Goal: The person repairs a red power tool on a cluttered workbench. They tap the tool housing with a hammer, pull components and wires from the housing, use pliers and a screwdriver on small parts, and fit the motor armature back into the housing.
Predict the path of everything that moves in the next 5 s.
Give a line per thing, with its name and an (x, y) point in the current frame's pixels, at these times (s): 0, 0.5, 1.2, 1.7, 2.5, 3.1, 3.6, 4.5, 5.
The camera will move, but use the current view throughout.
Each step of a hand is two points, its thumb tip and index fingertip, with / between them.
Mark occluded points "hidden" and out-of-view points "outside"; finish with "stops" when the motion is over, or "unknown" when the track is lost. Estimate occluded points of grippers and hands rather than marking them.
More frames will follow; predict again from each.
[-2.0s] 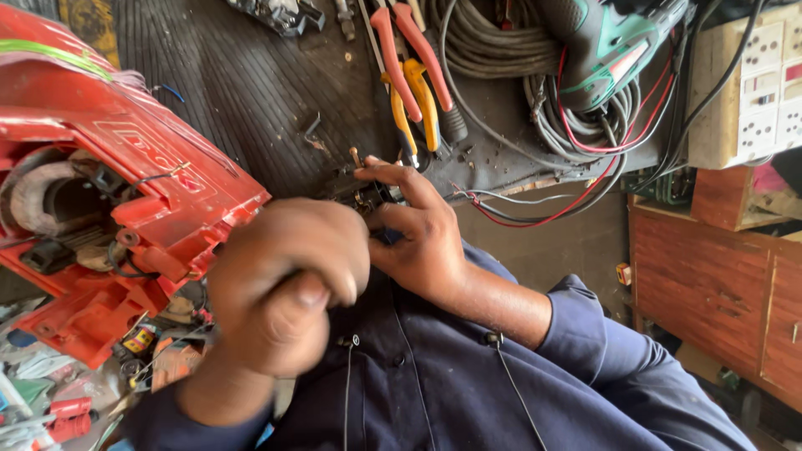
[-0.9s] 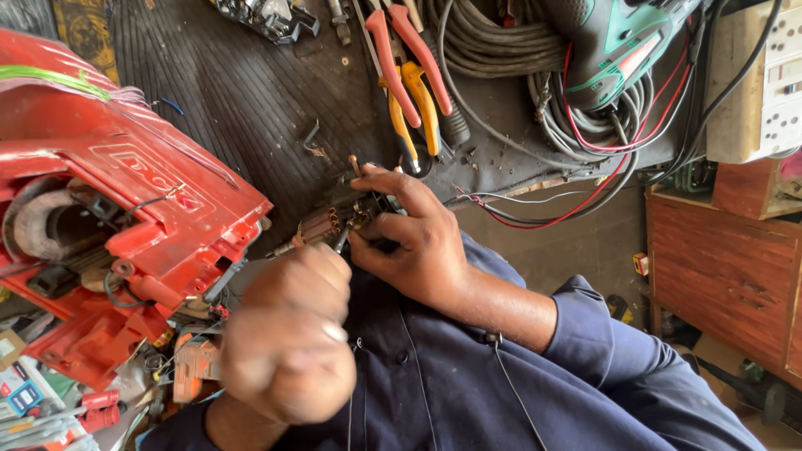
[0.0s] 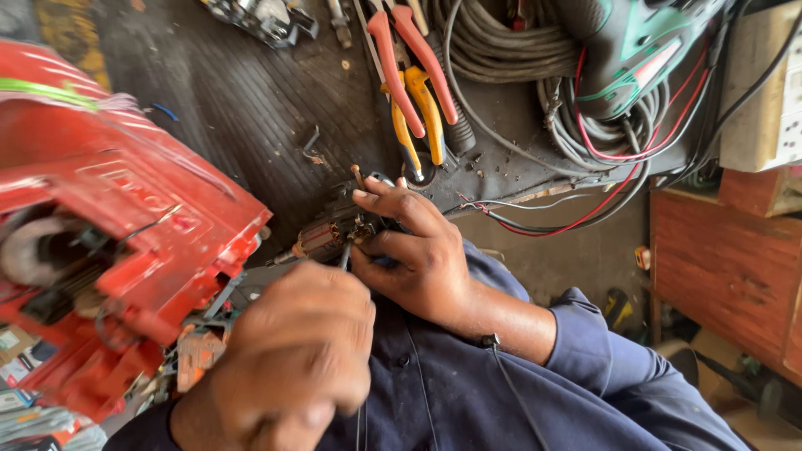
motor armature with brush holder and fan: (347, 228) (357, 234) (355, 221) (366, 247) (360, 249) (357, 244) (359, 233) (346, 245) (329, 253)
green-handled screwdriver: (345, 261) (302, 351) hidden hidden hidden hidden (305, 247) (311, 265) (315, 276)
left hand: (348, 412)/(342, 386) (332, 330)/(322, 327) (336, 261)/(295, 237) (337, 272)/(313, 239) (365, 290)/(326, 226) (372, 286)/(317, 221) (355, 243)/(325, 211) (336, 270)/(322, 234) (347, 266)/(314, 250)
right hand: (357, 252)/(375, 253) (430, 254)/(435, 239) (412, 204)/(412, 221) (417, 257)/(399, 226) (408, 264)/(382, 191) (397, 275)/(373, 185) (402, 258)/(372, 236) (424, 233)/(413, 198) (350, 282)/(343, 256)

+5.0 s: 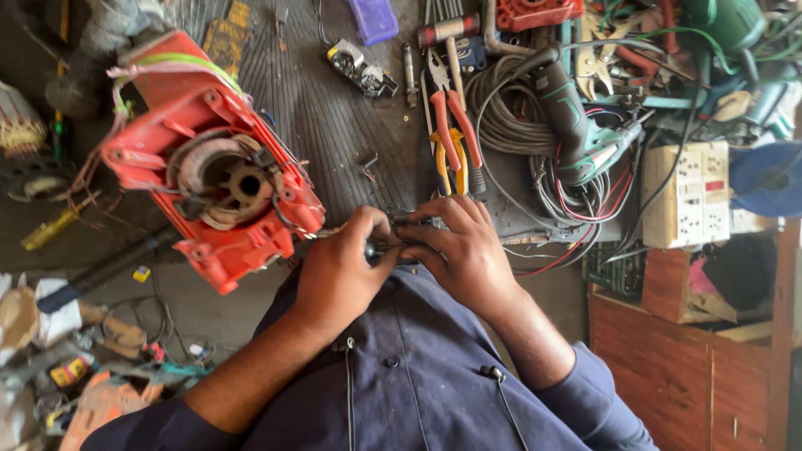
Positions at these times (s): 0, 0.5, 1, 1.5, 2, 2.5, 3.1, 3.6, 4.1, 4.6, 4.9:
motor armature with brush holder and fan: (395, 229) (388, 248) (397, 241) (390, 238) (396, 237) (414, 241) (416, 238) (414, 237) stops
green-handled screwdriver: (372, 252) (370, 260) (358, 264) (348, 272) (338, 280) (366, 283) hidden hidden (370, 255) stops
left hand: (397, 250)/(380, 228) (391, 260)/(384, 236) (386, 259)/(392, 237) (383, 259)/(368, 260) (359, 251)/(347, 252) (405, 254)/(399, 233) (404, 248)/(400, 240) (402, 251)/(402, 246) (404, 242)/(396, 235) (400, 250)/(398, 227) (406, 242)/(397, 236)
right hand: (404, 256)/(404, 233) (415, 257)/(411, 254) (422, 269)/(436, 254) (413, 178)/(413, 167) (381, 158)/(383, 156) (426, 216)/(425, 208) (431, 248)/(428, 215) (426, 258)/(425, 234) stops

